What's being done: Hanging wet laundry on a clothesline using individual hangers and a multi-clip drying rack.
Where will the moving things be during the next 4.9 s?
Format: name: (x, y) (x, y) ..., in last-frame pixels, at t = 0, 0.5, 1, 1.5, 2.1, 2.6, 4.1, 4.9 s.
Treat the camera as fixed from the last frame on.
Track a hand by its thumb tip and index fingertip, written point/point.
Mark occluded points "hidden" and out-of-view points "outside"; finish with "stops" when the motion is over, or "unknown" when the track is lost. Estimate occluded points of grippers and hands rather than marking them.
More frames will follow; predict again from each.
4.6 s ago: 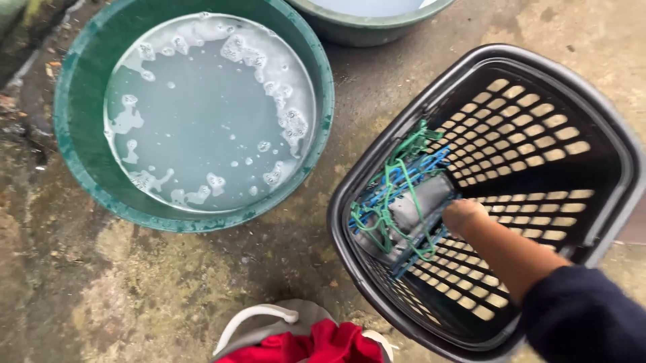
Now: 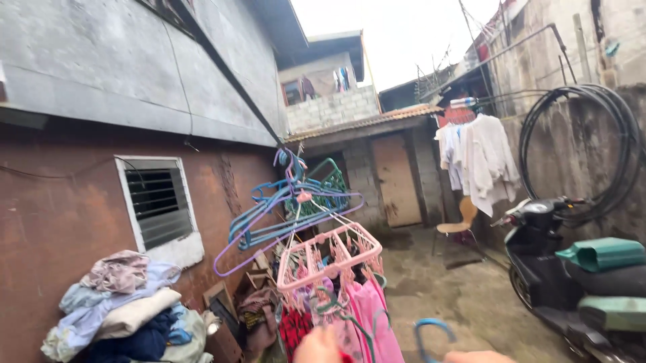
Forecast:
red "Wonderful day" shirt: hidden (301, 320) (303, 296) (353, 338) outside (432, 354) hidden hidden
blue plastic hanger: hidden (464, 241) (455, 282) (445, 323) (580, 308) outside hidden hidden
green plastic hanger: hidden (276, 220) (239, 166) (284, 190) (284, 190) (284, 190) hidden hidden

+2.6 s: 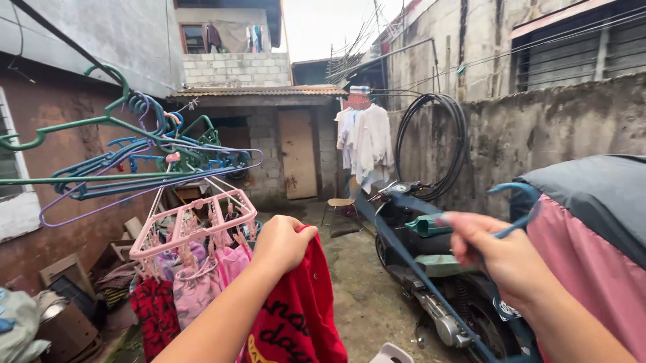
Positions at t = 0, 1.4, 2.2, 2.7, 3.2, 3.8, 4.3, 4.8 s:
red "Wonderful day" shirt: (298, 308) outside outside hidden hidden hidden hidden hidden
blue plastic hanger: (459, 257) outside outside outside outside hidden hidden hidden
left hand: (317, 229)/(311, 246) (565, 246)/(540, 273) outside outside outside unknown
right hand: (455, 214)/(437, 222) outside unknown

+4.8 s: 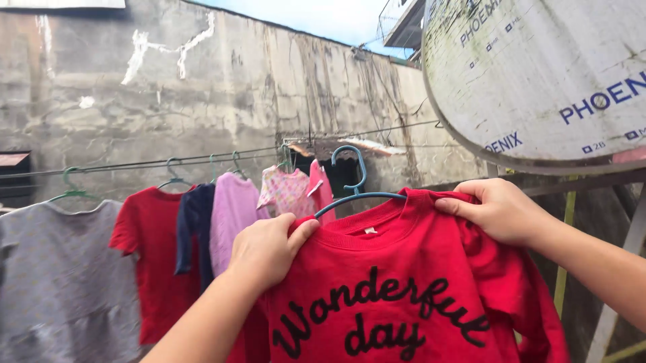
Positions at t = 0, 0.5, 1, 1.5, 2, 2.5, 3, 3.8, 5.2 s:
red "Wonderful day" shirt: (389, 287) (430, 209) (368, 205) (368, 217) hidden hidden hidden hidden hidden
blue plastic hanger: (357, 195) (396, 145) (354, 142) (348, 150) hidden hidden hidden hidden hidden
left hand: (313, 221)/(294, 237) (347, 191)/(329, 188) (285, 241)/(280, 219) (252, 265)/(249, 235) outside unknown
right hand: (436, 203)/(455, 222) (449, 123)/(447, 128) (380, 143)/(377, 145) (374, 153)/(380, 142) outside unknown

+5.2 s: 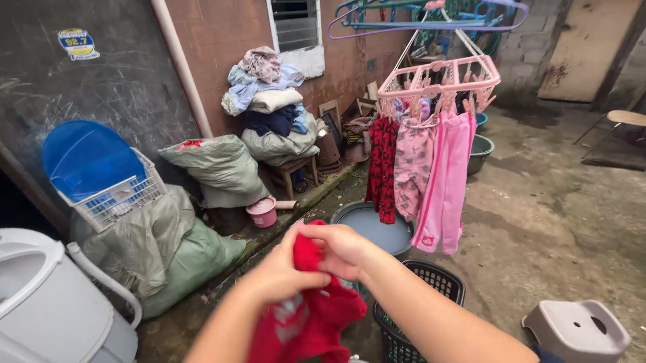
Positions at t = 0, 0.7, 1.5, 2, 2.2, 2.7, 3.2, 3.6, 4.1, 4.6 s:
green plastic hanger: (389, 12) (389, 12) outside (436, 80) (435, 74) (470, 113) (482, 121) (468, 105) (454, 114) (393, 9)
red GAP sweatshirt: (308, 308) (374, 240) (328, 162) (332, 191) (364, 194) (414, 201) (472, 209) (449, 203) (437, 198) (383, 161)
left hand: (326, 280)/(310, 224) (300, 222)/(315, 197) (324, 134)/(324, 142) (315, 143)/(339, 129) (360, 119)/(380, 111) (343, 137)/(349, 120) (434, 101)/(407, 107) (409, 123)/(384, 138) (399, 127)/(385, 139) (350, 142)/(358, 142)
right hand: (300, 230)/(298, 240) (423, 191)/(421, 182) outside (459, 44)/(442, 57) (476, 77)/(449, 77) (467, 106)/(457, 118) (480, 116)/(487, 146) (564, 121)/(544, 126) (481, 123)/(473, 112) (429, 58)/(416, 67)

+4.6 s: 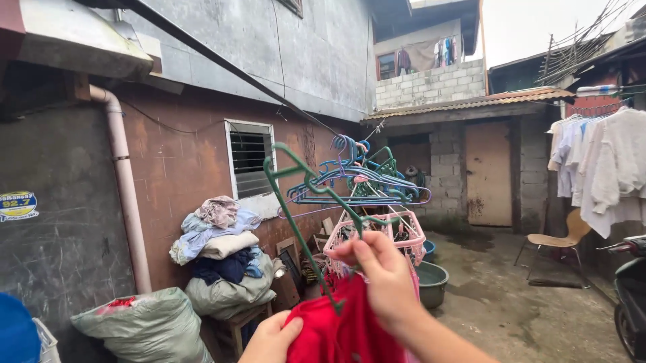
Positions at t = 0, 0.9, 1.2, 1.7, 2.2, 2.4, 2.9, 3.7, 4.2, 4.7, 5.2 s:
green plastic hanger: (318, 217) (318, 176) (314, 179) (314, 179) (314, 179) (314, 179) (314, 179) hidden hidden hidden hidden
red GAP sweatshirt: (338, 328) (298, 305) (284, 297) (296, 310) outside outside outside outside outside outside outside
blue plastic hanger: hidden hidden (366, 172) (358, 163) (492, 287) (528, 271) outside outside outside outside outside
right hand: (357, 250)/(347, 257) (322, 159)/(328, 173) (358, 165)/(358, 169) (367, 160)/(370, 167) (537, 266)/(509, 279) (554, 309)/(512, 321) (504, 359)/outside unknown

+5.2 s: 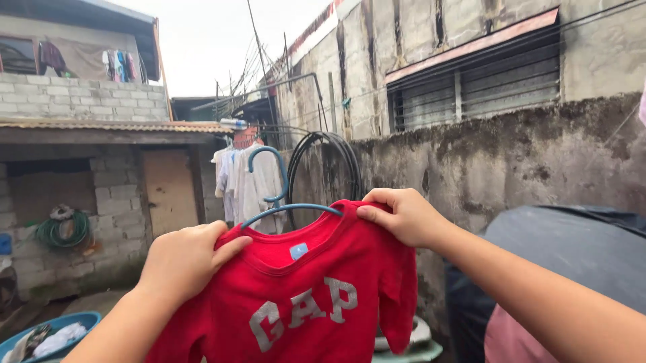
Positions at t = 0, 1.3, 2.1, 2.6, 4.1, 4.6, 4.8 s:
red GAP sweatshirt: (298, 297) (486, 128) (479, 140) (441, 151) hidden hidden hidden
blue plastic hanger: (281, 207) (470, 55) (472, 77) (441, 86) hidden hidden hidden
left hand: (245, 236)/(215, 250) (287, 204)/(284, 220) (234, 244)/(227, 258) (244, 260)/(228, 273) unknown
right hand: (361, 211)/(364, 221) (506, 48)/(518, 48) (495, 82)/(507, 75) (446, 98)/(467, 93) unknown

